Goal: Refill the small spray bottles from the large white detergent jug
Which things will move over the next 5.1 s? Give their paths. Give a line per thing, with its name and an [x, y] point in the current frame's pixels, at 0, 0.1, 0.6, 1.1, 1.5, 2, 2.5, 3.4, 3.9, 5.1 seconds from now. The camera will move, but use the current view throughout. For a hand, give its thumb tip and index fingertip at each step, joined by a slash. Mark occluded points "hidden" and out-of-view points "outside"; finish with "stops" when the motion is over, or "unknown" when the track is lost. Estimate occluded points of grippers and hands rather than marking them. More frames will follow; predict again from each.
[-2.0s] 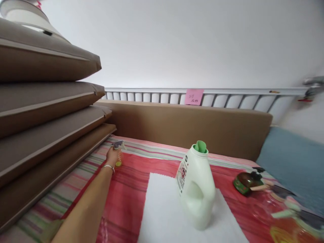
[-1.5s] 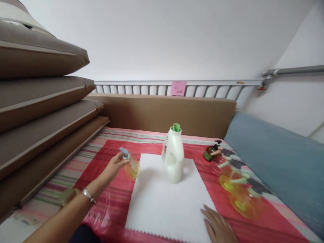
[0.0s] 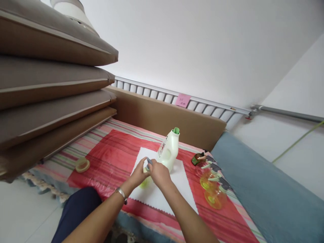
large white detergent jug: [169, 151] [169, 151] [169, 151] [169, 151] [169, 151] [169, 151] [169, 151] [169, 151] [170, 149] [194, 197]
small yellow spray bottle: [145, 180] [145, 180] [145, 181] [144, 180] [144, 181] [146, 178] [147, 177] [145, 175] [146, 173] [150, 176]
grey trigger spray head with tube: [149, 163] [149, 163] [149, 164] [148, 164] [148, 165] [151, 163] [167, 155] [177, 196] stops
left hand: [150, 172]/[150, 162] [150, 172]/[151, 166] [151, 172]/[151, 166] [150, 172]/[151, 168] [150, 172]/[151, 167] [153, 175]/[154, 164] [151, 175]/[152, 167] [149, 174]/[149, 166] [149, 175]/[150, 167] [152, 178]/[152, 168]
right hand: [151, 164]/[152, 164] [151, 164]/[152, 164] [151, 164]/[152, 164] [150, 165]/[151, 164] [150, 165]/[151, 165] [152, 164]/[153, 164] [169, 154]/[166, 153] [172, 162]/[175, 159] [172, 151]/[174, 150] [192, 186]/[196, 184]

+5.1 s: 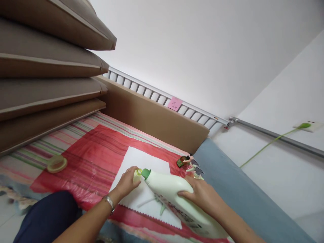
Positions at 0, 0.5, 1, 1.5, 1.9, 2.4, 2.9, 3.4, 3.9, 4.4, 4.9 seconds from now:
large white detergent jug: [182, 202] [183, 201] [188, 198] [187, 195] [187, 193] [186, 192] [186, 190] [186, 190] [186, 189] [186, 188] [185, 186]
right hand: [181, 191]/[184, 189] [181, 186]/[184, 183] [181, 185]/[185, 180] [180, 182]/[185, 177] [179, 180]/[184, 175] [178, 178]/[183, 174] [178, 177]/[182, 172] [177, 177]/[181, 171] [177, 176]/[179, 170] [177, 176]/[178, 169] [175, 174]/[178, 169]

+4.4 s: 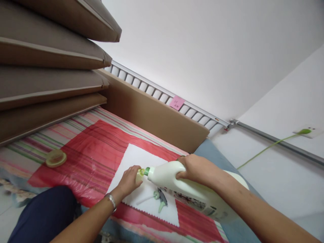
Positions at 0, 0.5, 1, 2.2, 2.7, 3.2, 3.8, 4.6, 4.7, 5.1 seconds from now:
large white detergent jug: [191, 190] [191, 188] [190, 187] [181, 194] [172, 157] [163, 145] stops
small yellow spray bottle: [139, 177] [138, 176] [139, 177] [136, 175] [134, 174] [133, 172] [134, 174] stops
grey trigger spray head with tube: [160, 197] [160, 197] [160, 197] [160, 197] [160, 197] [160, 197] [163, 195] [178, 169] [169, 164] [147, 166]
left hand: [140, 181]/[142, 170] [140, 180]/[142, 170] [140, 181]/[142, 170] [139, 177]/[140, 167] [137, 175]/[137, 165] [138, 173]/[134, 164] [139, 174]/[137, 165] [139, 176]/[139, 166] stops
right hand: [180, 176]/[180, 169] [178, 174]/[181, 169] [178, 174]/[182, 169] [177, 178]/[180, 175] [177, 156]/[178, 155] [160, 155]/[164, 154] [163, 201]/[164, 194] [177, 171]/[176, 168] [168, 167]/[168, 165] [149, 168]/[148, 165]

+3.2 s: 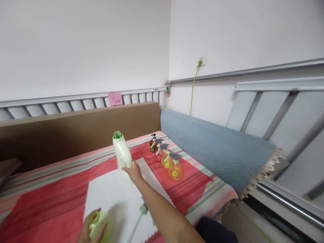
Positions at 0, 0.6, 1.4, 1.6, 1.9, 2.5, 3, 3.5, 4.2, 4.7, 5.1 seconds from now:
small yellow spray bottle: [99, 226] [101, 228] [101, 231] [102, 228] [103, 227] [104, 228] [105, 227] [105, 226] [106, 225] [98, 233] [99, 234]
grey trigger spray head with tube: [144, 209] [148, 208] [117, 195] [101, 200] [88, 222] [88, 221] [88, 222] [89, 220] [89, 220] [88, 220] [85, 225]
left hand: [105, 221]/[99, 211] [106, 220]/[101, 210] [106, 224]/[101, 212] [106, 225]/[102, 211] [108, 225]/[103, 210] stops
right hand: [124, 168]/[128, 162] [152, 212]/[151, 201] [122, 193]/[124, 186] [109, 200]/[112, 194] [97, 217]/[98, 212] [95, 217]/[98, 212] [94, 220]/[98, 213] [95, 217]/[100, 210] [95, 218]/[100, 211] [94, 218]/[99, 211] [96, 218]/[98, 214]

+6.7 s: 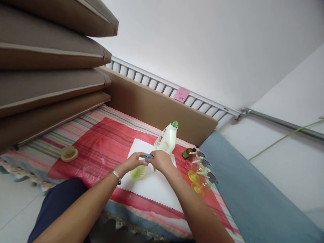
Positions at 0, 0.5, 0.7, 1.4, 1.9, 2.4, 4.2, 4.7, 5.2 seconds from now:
small yellow spray bottle: [138, 171] [138, 173] [139, 173] [138, 172] [136, 172] [135, 171] [208, 204] [210, 203] [211, 206]
grey trigger spray head with tube: [148, 157] [148, 158] [148, 159] [145, 158] [141, 157] [140, 154] [223, 197] [224, 194] [227, 198]
right hand: [150, 161]/[151, 160] [150, 160]/[150, 159] [150, 161]/[150, 160] [148, 161]/[149, 159] [147, 162]/[149, 158] [146, 160]/[148, 157] [241, 194]/[237, 191] [240, 194]/[237, 195] [231, 210]/[229, 206]

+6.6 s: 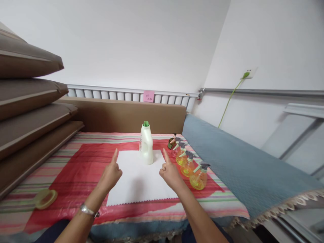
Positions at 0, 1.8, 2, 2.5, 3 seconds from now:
large white detergent jug: [146, 144] [147, 141] [145, 143] [131, 161] [128, 161]
left hand: [117, 171]/[115, 150] [151, 146]/[148, 145] [145, 150]/[142, 148] [122, 169]/[122, 168] [120, 168]/[120, 162]
right hand: [163, 171]/[163, 150] [195, 208]/[191, 204] [195, 209]/[191, 205] [196, 211]/[192, 208] [194, 212]/[190, 208]

